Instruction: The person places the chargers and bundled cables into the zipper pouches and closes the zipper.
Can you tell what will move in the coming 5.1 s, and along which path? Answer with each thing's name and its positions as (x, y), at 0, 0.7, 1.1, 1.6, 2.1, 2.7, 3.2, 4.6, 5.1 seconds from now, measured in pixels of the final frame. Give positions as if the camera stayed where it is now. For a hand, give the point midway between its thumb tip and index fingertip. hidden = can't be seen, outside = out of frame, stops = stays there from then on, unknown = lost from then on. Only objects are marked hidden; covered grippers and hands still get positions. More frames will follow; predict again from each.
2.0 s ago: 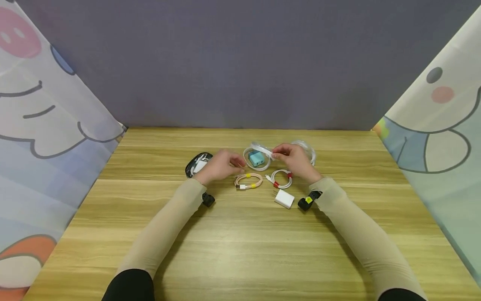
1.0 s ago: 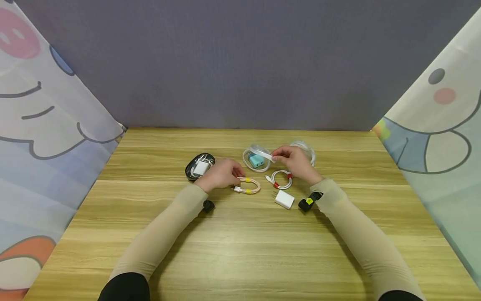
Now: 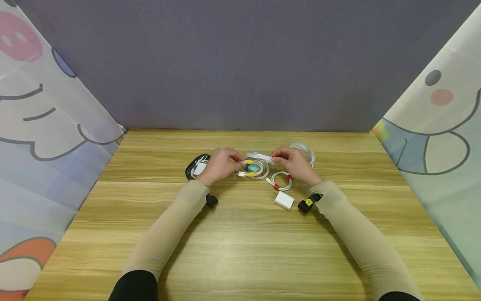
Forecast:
right hand: (272, 159) (272, 158) (271, 157) (271, 157) (267, 161) (265, 162) (264, 165) (263, 175) (263, 178)

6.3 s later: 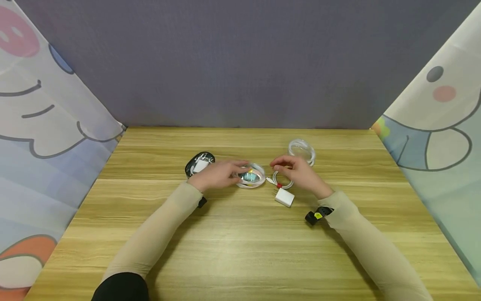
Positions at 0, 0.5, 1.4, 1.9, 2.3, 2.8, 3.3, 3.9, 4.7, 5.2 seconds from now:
clear white-rimmed zipper pouch: (250, 176) (245, 182) (243, 189) (243, 197) (242, 199) (242, 199) (242, 200) (241, 201) (241, 201) (240, 194)
light blue charger: (250, 177) (244, 183) (242, 190) (242, 198) (242, 200) (242, 200) (241, 202) (241, 203) (240, 202) (239, 196)
coiled pink cable with yellow ties: (250, 176) (245, 183) (243, 190) (243, 197) (242, 200) (243, 200) (242, 201) (241, 202) (241, 202) (240, 195)
left hand: (246, 176) (240, 183) (239, 194) (237, 204) (238, 201) (237, 202) (237, 204) (236, 205) (238, 209) (236, 205)
right hand: (273, 167) (266, 193) (263, 197) (258, 193) (254, 196) (253, 193) (251, 194) (251, 193) (250, 190) (250, 184)

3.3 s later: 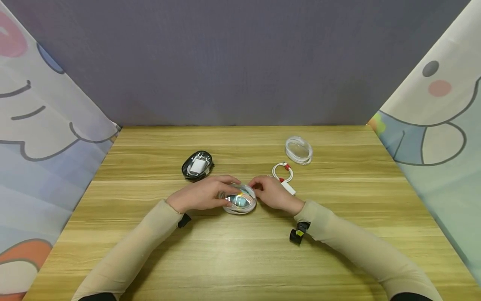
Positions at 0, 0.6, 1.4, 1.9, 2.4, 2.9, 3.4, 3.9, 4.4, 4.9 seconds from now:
clear white-rimmed zipper pouch: (240, 199) (239, 200) (239, 200) (237, 193) (238, 193) (238, 193) (239, 192) stops
right hand: (249, 192) (249, 192) (247, 189) (247, 183) (250, 186) (256, 193) (258, 189) (254, 180) (255, 181) (261, 187)

